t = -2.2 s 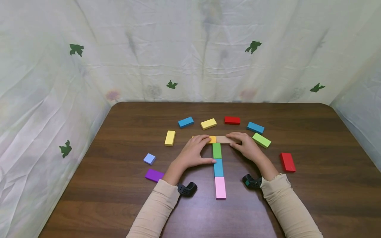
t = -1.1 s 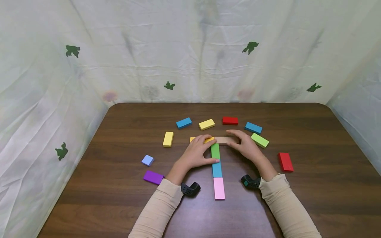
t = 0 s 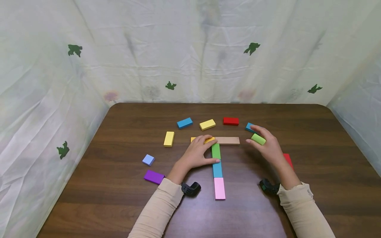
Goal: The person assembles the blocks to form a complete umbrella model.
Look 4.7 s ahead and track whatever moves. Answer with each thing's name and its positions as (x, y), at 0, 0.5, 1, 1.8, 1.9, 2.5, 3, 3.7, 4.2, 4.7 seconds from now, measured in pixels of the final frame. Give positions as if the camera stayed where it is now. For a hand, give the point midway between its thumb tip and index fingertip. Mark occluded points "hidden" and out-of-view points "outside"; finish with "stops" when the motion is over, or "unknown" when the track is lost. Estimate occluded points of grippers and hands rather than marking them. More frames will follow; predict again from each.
light green block: (260, 139) (261, 140) (260, 141) (257, 144) (257, 144) (255, 141) (249, 137) (244, 136) stops
right hand: (243, 134) (250, 136) (251, 137) (252, 142) (251, 142) (249, 141) (243, 137) (238, 136) stops

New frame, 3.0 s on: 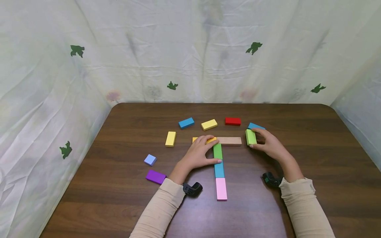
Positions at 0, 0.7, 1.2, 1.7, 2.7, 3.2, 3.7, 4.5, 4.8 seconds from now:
right hand: (245, 137) (240, 136) (239, 137) (238, 137) (248, 128) (253, 130) (254, 130) (251, 127) (249, 127)

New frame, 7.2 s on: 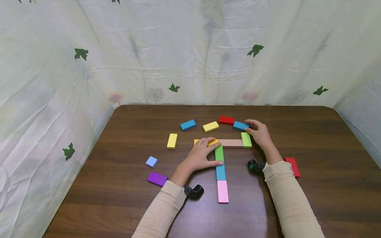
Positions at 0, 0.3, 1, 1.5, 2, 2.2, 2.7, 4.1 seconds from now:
right hand: (240, 125) (238, 124) (237, 124) (236, 124) (236, 125) (236, 125) (234, 120) (224, 118)

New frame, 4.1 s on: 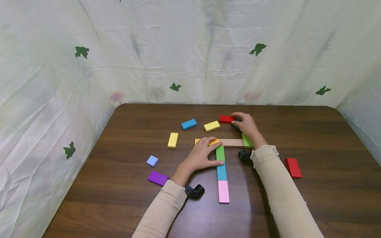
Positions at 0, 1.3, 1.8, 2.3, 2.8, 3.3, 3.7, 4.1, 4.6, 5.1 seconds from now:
right hand: (226, 118) (228, 116) (232, 119) (232, 120) (233, 120) (236, 121) (236, 126) (237, 132) unknown

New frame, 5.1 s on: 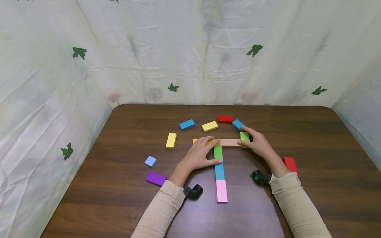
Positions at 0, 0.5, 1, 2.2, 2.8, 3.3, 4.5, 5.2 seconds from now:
yellow block: (171, 140) (171, 140) (171, 140) (171, 140) (171, 140) (172, 139) hidden (186, 141)
left hand: (215, 150) (213, 144) (201, 137) (170, 136) (167, 140) (167, 138) unknown

